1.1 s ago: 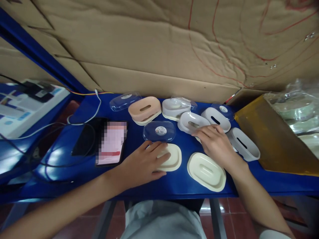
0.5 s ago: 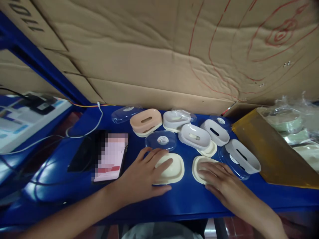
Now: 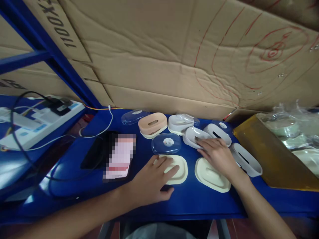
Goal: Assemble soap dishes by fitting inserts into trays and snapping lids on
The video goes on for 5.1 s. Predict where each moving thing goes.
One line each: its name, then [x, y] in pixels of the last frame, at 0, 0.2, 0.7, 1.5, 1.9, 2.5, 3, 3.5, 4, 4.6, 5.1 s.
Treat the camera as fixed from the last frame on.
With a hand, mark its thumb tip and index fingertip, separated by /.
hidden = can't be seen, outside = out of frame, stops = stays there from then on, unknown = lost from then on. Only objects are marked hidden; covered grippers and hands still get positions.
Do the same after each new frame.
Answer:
cream soap dish tray: [172, 169] [172, 169] [174, 178] [171, 170] [171, 172] [169, 158] hidden hidden hidden hidden hidden
cream soap dish tray: [212, 175] [212, 175] [212, 175] [212, 175] [212, 175] [212, 175] [212, 175] [212, 175] [212, 175] [212, 175] [202, 168]
grey slotted insert: [197, 137] [194, 140] [178, 164] [172, 170] [171, 173] [170, 158] [170, 156] [171, 160] [171, 159] [170, 158] [159, 143]
clear lid with sticker: [166, 143] [166, 143] [166, 143] [166, 143] [166, 142] [178, 149] [172, 155] [174, 159] [173, 159] [172, 157] [160, 142]
left hand: [172, 187]/[177, 169] [164, 180]/[175, 163] [166, 185]/[170, 150] [165, 186]/[171, 157] [164, 190]/[169, 159] [164, 175]/[164, 146] [164, 172]/[167, 139] [164, 176]/[170, 143] [166, 176]/[171, 144] [164, 171]/[170, 144] [173, 183]/[188, 173]
right hand: [199, 149]/[196, 141] [200, 154]/[196, 147] [187, 177]/[182, 173] [180, 189]/[168, 184] [176, 152]/[168, 141] [187, 161]/[181, 147] [181, 167]/[171, 156] [180, 175]/[169, 160] [179, 174]/[167, 160] [179, 174]/[169, 155] [201, 173]/[195, 163]

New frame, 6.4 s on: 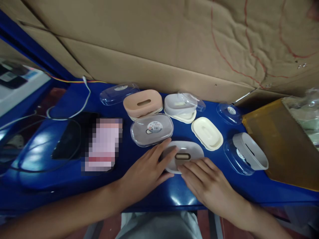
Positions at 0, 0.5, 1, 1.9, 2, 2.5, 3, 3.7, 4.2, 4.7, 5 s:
grey slotted insert: [183, 157] [183, 159] [183, 160] [182, 159] [181, 158] [181, 159] [179, 160] [180, 160] [183, 159] [177, 155] [174, 151]
grey slotted insert: [180, 105] [180, 105] [180, 105] [180, 105] [180, 105] [180, 105] [180, 105] [180, 105] [180, 105] [180, 111] [196, 111]
clear lid with sticker: [193, 102] [193, 102] [191, 108] [183, 158] [183, 158] [182, 158] [181, 159] [181, 159] [184, 158] [178, 154] [175, 150]
left hand: [172, 171]/[178, 150] [170, 172]/[178, 152] [172, 173]/[178, 152] [171, 177]/[176, 144] [172, 177]/[176, 144] [169, 174]/[177, 144] [169, 172]/[178, 143] [169, 173]/[178, 144] [167, 168]/[176, 153] [167, 167]/[172, 157] [163, 163]/[168, 153]
right hand: [188, 175]/[178, 169] [200, 143]/[193, 130] [186, 119]/[191, 106] [187, 176]/[180, 157] [188, 176]/[180, 157] [185, 178]/[176, 160] [182, 176]/[169, 166] [181, 182]/[169, 161] [204, 150]/[204, 132] [186, 126]/[183, 115] [198, 126]/[195, 117]

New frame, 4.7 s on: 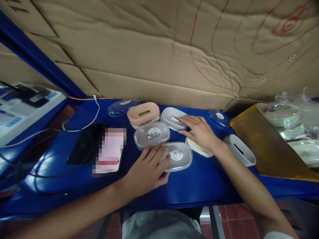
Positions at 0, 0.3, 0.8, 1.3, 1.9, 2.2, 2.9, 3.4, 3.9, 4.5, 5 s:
cream soap dish tray: [199, 146] [199, 146] [199, 146] [203, 144] [203, 177] [203, 175] [188, 167] [187, 169] [186, 171] hidden hidden
grey slotted insert: [174, 157] [172, 153] [165, 143] stops
grey slotted insert: [175, 118] [187, 117] [190, 121] [196, 114] [203, 165] [203, 161] [189, 168] [187, 170] [187, 173] [189, 172] [189, 174]
clear lid with sticker: [175, 156] [172, 152] [165, 141] stops
clear lid with sticker: [218, 119] [218, 119] [218, 119] [218, 119] [218, 119] [218, 119] [218, 119] [218, 119] [216, 119] [190, 171] [190, 173]
left hand: [166, 167]/[170, 158] [163, 164]/[166, 154] [174, 156]/[181, 144] [192, 145]/[191, 130] [189, 192]/[192, 186] [189, 181]/[194, 169] [180, 183]/[182, 171] [178, 182]/[180, 170] [175, 185]/[180, 174] [179, 187]/[180, 158] [179, 190]/[182, 160]
right hand: [181, 131]/[178, 122] [191, 129]/[188, 123] [196, 128]/[195, 124] [207, 119]/[205, 118] [219, 182]/[216, 177] [217, 177]/[213, 171] [203, 150]/[197, 139] [234, 150]/[235, 134] [211, 126]/[216, 114] [195, 190]/[191, 167] [194, 191]/[187, 171]

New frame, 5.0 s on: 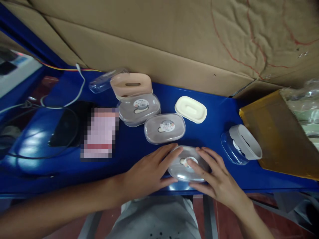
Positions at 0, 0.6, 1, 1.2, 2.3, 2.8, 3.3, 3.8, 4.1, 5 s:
cream soap dish tray: [191, 109] [191, 109] [191, 109] [191, 109] [191, 109] [191, 109] [189, 118] [191, 120] [210, 133] [198, 184]
grey slotted insert: [188, 164] [188, 165] [187, 164] [189, 166] [199, 154] [219, 121] [223, 124] stops
peach slotted insert: [132, 86] [132, 86] [132, 86] [132, 86] [132, 86] [132, 86] [132, 86] [134, 82] [139, 80] [195, 168]
clear lid with sticker: [189, 163] [189, 164] [188, 163] [190, 165] [200, 153] [220, 119] [224, 121] stops
left hand: [176, 179]/[182, 149] [176, 177]/[183, 150] [176, 176]/[183, 151] [175, 176]/[184, 151] [178, 174]/[186, 152] [173, 166]/[180, 161] [111, 90]/[111, 72] [132, 91]/[136, 87] [136, 80]/[138, 81] [194, 187]/[199, 179]
right hand: [192, 181]/[187, 162] [189, 182]/[186, 163] [191, 185]/[191, 163] [191, 185]/[191, 165] [200, 169]/[200, 153] [202, 125]/[209, 109] [196, 131]/[187, 123] [196, 131]/[188, 125] [216, 156]/[211, 145] [209, 186]/[207, 180]

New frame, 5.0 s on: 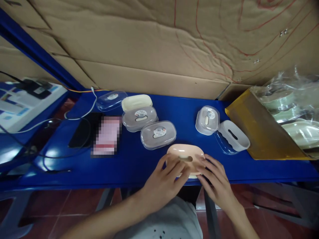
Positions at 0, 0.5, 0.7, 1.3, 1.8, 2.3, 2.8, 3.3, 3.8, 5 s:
cream soap dish tray: [189, 173] [186, 162] [183, 160] [181, 158] hidden hidden hidden hidden hidden hidden
cream soap dish tray: [137, 103] [137, 103] [137, 103] [137, 103] [137, 103] [137, 103] [137, 103] [137, 102] [138, 101] [153, 146]
peach slotted insert: [185, 159] [186, 162] [183, 160] [181, 158] [184, 157] [183, 158] [181, 158] [195, 144] [177, 117] [177, 117]
clear lid with sticker: [111, 100] [111, 100] [111, 100] [117, 92] [185, 156] [184, 157] [183, 158] [196, 144] [177, 116] [177, 116]
left hand: [184, 174]/[189, 168] [179, 179]/[184, 171] [148, 147]/[158, 139] [123, 97]/[111, 83] [184, 172]/[188, 152] [177, 175]/[183, 153] [175, 175]/[182, 155] [125, 112]/[133, 101] [135, 108]/[133, 102] [144, 166]/[142, 155]
right hand: [201, 176]/[196, 168] [198, 179]/[193, 173] [195, 177]/[190, 169] [193, 172]/[190, 161] [193, 174]/[198, 159] [192, 172]/[190, 163] [195, 171]/[185, 165] [200, 161]/[200, 150] [193, 147]/[191, 132] [217, 161]/[217, 149]

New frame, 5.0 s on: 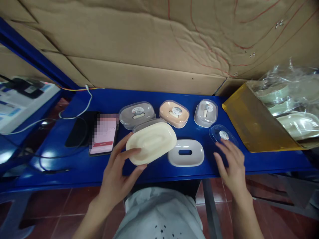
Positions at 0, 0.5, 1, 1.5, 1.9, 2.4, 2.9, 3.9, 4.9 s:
cream soap dish tray: [151, 143] [146, 135] [184, 151] [212, 154] [193, 155] [189, 166] [184, 156] hidden hidden
grey slotted insert: [186, 153] [186, 153] [184, 153] [182, 153] [171, 153] [188, 152] [184, 156] [182, 159] [185, 160]
clear lid with sticker: [223, 137] [224, 136] [225, 137] [225, 137] [225, 137] [225, 137] [225, 137] [183, 157] [185, 159]
left hand: [143, 162]/[140, 152] [138, 151]/[135, 142] [173, 168]/[172, 156] [176, 169]/[176, 158] [162, 170]/[161, 159] [177, 166]/[182, 151] [177, 168]/[179, 154] [177, 173]/[175, 146] [179, 176]/[178, 145]
right hand: [215, 155]/[214, 144] [224, 150]/[223, 137] [200, 164]/[205, 148] [223, 166]/[219, 158] [199, 170]/[199, 155] [191, 171]/[191, 160] [204, 169]/[203, 154] [190, 174]/[185, 163] [191, 176]/[188, 168]

